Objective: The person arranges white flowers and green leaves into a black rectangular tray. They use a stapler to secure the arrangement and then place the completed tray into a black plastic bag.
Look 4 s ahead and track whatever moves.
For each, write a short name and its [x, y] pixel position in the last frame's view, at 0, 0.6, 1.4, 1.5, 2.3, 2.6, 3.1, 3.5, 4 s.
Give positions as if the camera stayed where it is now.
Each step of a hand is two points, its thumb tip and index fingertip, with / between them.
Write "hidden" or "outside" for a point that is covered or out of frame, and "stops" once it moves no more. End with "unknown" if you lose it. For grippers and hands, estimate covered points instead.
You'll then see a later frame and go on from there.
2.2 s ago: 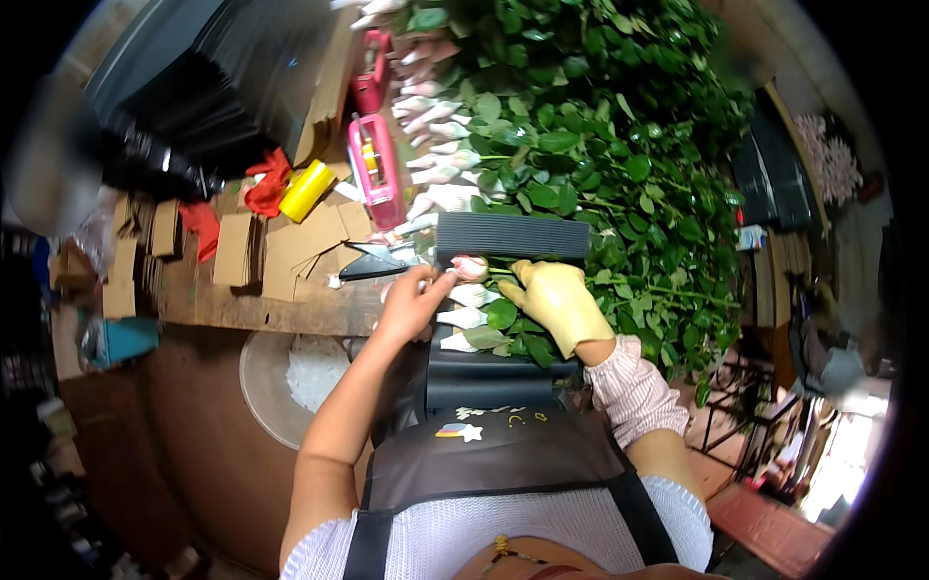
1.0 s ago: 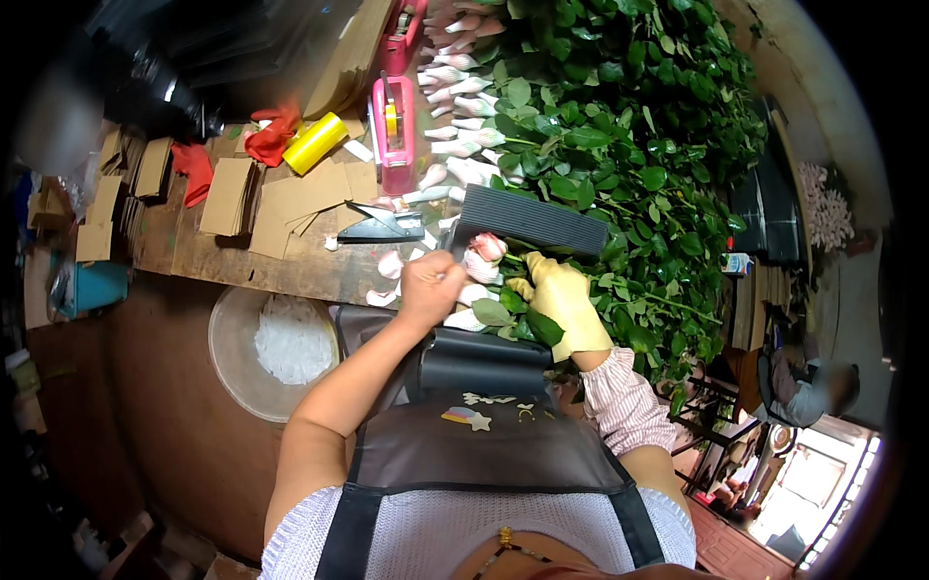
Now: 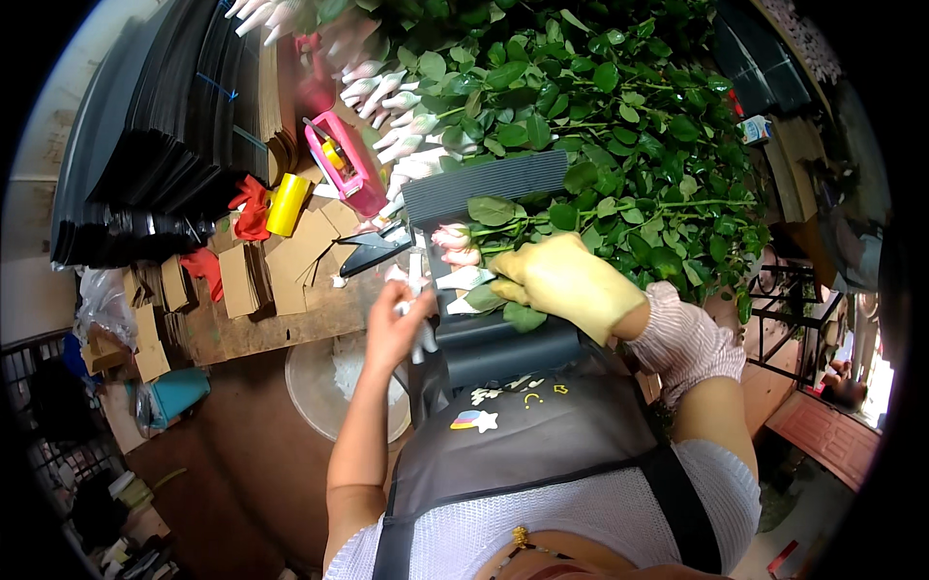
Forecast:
white foam bud net: [421, 336] [397, 348] [360, 399] hidden hidden hidden hidden hidden hidden
white foam bud net: [462, 278] [379, 324] [357, 397] hidden hidden hidden hidden hidden hidden
white foam bud net: [467, 303] [467, 303] [376, 357] hidden hidden hidden hidden hidden hidden
left hand: [426, 295]/[415, 302] [397, 307]/[394, 318] [362, 365]/[359, 370] [363, 386]/[352, 386] [486, 312]/[448, 241] [483, 290]/[456, 246] [482, 272]/[467, 257] [483, 268]/[440, 233] [471, 250]/[456, 236]
right hand: [506, 281]/[505, 259] [512, 284]/[521, 263] [515, 305]/[519, 297] [519, 306]/[519, 301] [499, 287]/[498, 274] [496, 269]/[501, 255] [505, 257]/[498, 237] [481, 244]/[493, 237] [495, 237]/[481, 222]

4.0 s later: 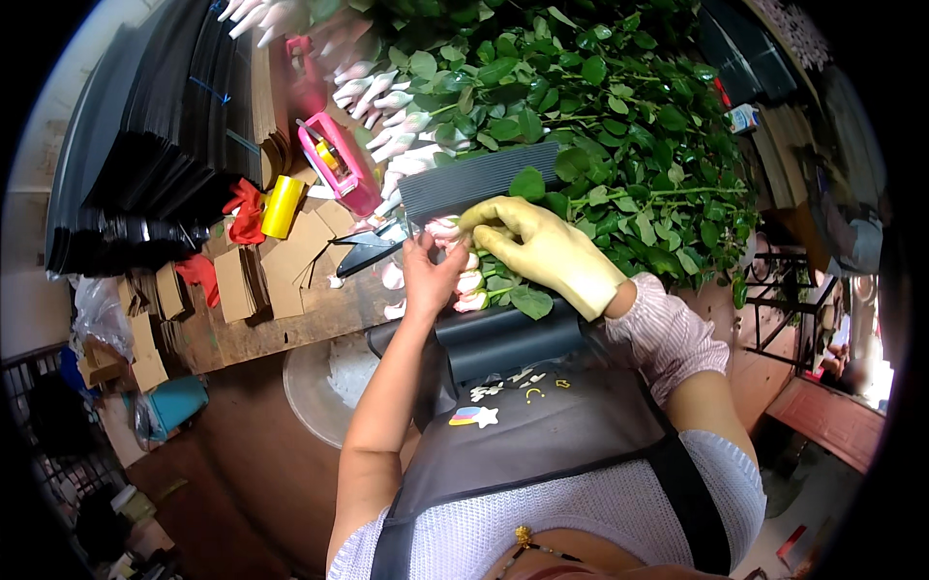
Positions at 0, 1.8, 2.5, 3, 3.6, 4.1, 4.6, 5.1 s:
black corrugated wrapping sheet: [496, 261] [497, 254] [496, 237] [498, 241] [500, 222] [496, 248] [498, 251] [494, 242]
brown cardboard piece: [319, 226] [319, 226] [319, 226] [296, 246] [305, 246] [470, 259] stops
left hand: [467, 247]/[452, 233] [489, 273]/[479, 251] [519, 260]/[519, 211] [523, 259]/[516, 208] [509, 270]/[515, 232] [485, 280]/[485, 247] [467, 297]/[463, 289] [466, 297]/[465, 292]
right hand: [491, 231]/[477, 216] [510, 265]/[513, 239] [321, 292]/[321, 274] [317, 251]/[311, 247] [302, 237]/[305, 232] [486, 260]/[493, 268] [484, 222]/[496, 213] [562, 135]/[556, 124]

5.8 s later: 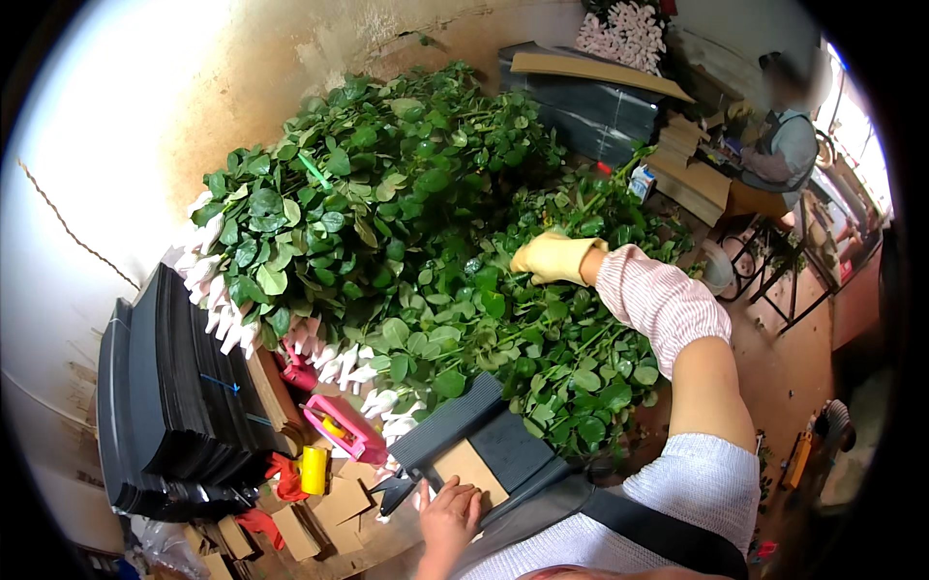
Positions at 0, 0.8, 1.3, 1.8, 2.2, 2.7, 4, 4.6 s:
black corrugated wrapping sheet: [479, 452] [488, 454] [483, 451] [489, 450] [482, 458] [503, 467] [481, 453] [478, 450]
brown cardboard piece: [470, 474] [468, 472] [468, 473] [470, 469] [465, 475] [478, 484] [456, 459] [456, 459]
long-stemmed rose with white net: [515, 271] [505, 259] [470, 258] [474, 237] [452, 252] [519, 402] [584, 390] [583, 407]
left hand: [477, 495]/[476, 492] [480, 491]/[480, 488] [479, 493]/[478, 489] [478, 489]/[478, 485] [478, 489]/[477, 486] [486, 502]/[455, 472] [483, 511]/[457, 482] [480, 514]/[465, 483]
right hand: [535, 278]/[519, 268] [518, 263]/[518, 256] [477, 266]/[473, 250] [498, 251]/[484, 237] [490, 259]/[470, 233] [561, 384]/[528, 385] [618, 372]/[585, 384] [564, 339]/[563, 330]

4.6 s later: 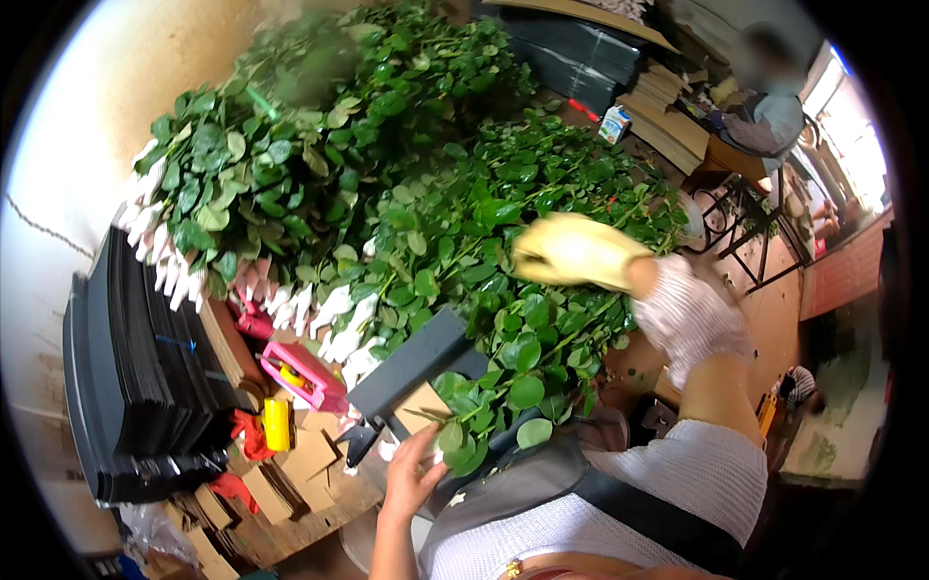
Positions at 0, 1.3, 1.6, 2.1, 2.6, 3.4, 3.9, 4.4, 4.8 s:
long-stemmed rose with white net: hidden [477, 191] [466, 158] [445, 156] [407, 191] [438, 183] stops
long-stemmed rose with white net: hidden hidden hidden hidden hidden [472, 241] [427, 160] [563, 306] [546, 352]
left hand: [449, 464]/[432, 431] [438, 456]/[438, 438] [441, 451]/[440, 434] [443, 453]/[440, 435] [440, 462]/[440, 441] [444, 454]/[441, 438] [438, 446]/[436, 429] [441, 440]/[399, 406] [432, 448]/[424, 423]
right hand: [531, 274]/[529, 265] [499, 209]/[493, 200] [488, 177]/[482, 169] [463, 165]/[466, 156] [422, 219]/[426, 208] [503, 251]/[498, 241] [470, 168]/[435, 161] [586, 305]/[579, 305] [508, 265]/[500, 253]

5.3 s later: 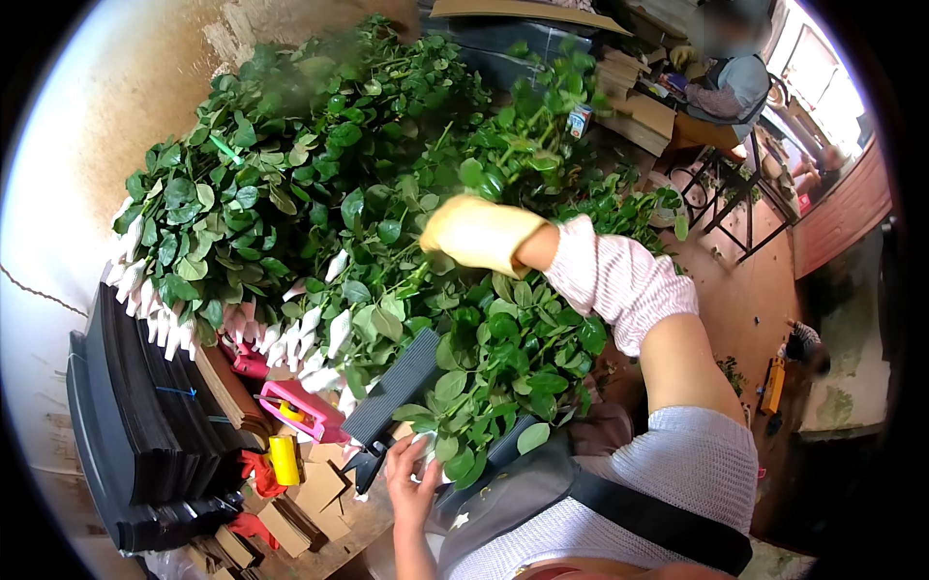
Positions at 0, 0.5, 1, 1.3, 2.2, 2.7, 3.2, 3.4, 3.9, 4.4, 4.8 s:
long-stemmed rose with white net: [430, 249] [375, 211] [418, 215] [504, 299] [528, 354] [528, 354] hidden hidden hidden hidden hidden
long-stemmed rose with white net: hidden hidden hidden hidden [461, 240] [365, 156] [436, 266] [421, 249] hidden hidden hidden
long-stemmed rose with white net: hidden hidden hidden hidden hidden hidden hidden hidden hidden [428, 261] [413, 244]
white foam bud net: hidden hidden hidden hidden hidden hidden hidden hidden hidden [343, 381] [223, 428]
left hand: [437, 464]/[424, 442] [438, 463]/[425, 440] [429, 444]/[416, 433] [435, 443]/[387, 426] [425, 450]/[395, 425] [430, 452]/[399, 425] [429, 454]/[399, 427] [430, 454]/[398, 427] [429, 450]/[397, 425] [431, 443]/[403, 419] [429, 442]/[400, 420]
right hand: [454, 247]/[435, 246] [390, 214]/[377, 213] [462, 211]/[426, 206] [542, 273]/[495, 281] [463, 240]/[463, 236] [398, 146]/[385, 140] [465, 276]/[462, 267] [445, 267]/[434, 253] [414, 230]/[416, 228] [453, 258]/[448, 254] [457, 255]/[409, 253]

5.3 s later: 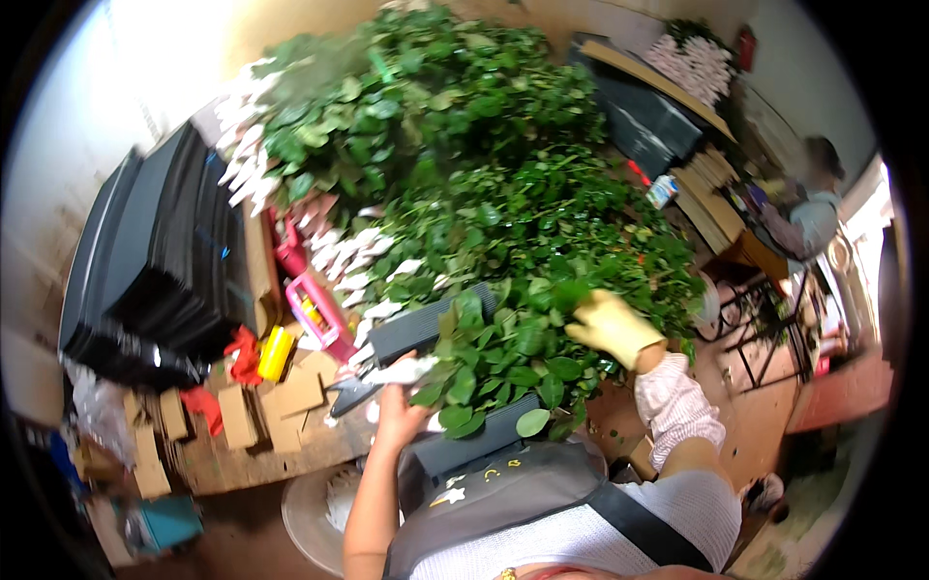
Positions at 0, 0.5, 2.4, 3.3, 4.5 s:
long-stemmed rose with white net: [569, 319] [533, 325] [515, 326] [526, 329] [526, 329]
white foam bud net: [402, 373] [418, 354] [388, 409] hidden hidden
left hand: [439, 395]/[414, 357] [443, 388]/[413, 356] [402, 395]/[396, 406] [400, 403]/[401, 409] [439, 416]/[436, 427]
right hand: [578, 325]/[571, 304] [449, 355]/[463, 345] [457, 382]/[454, 350] [454, 395]/[453, 386] [473, 408]/[471, 391]

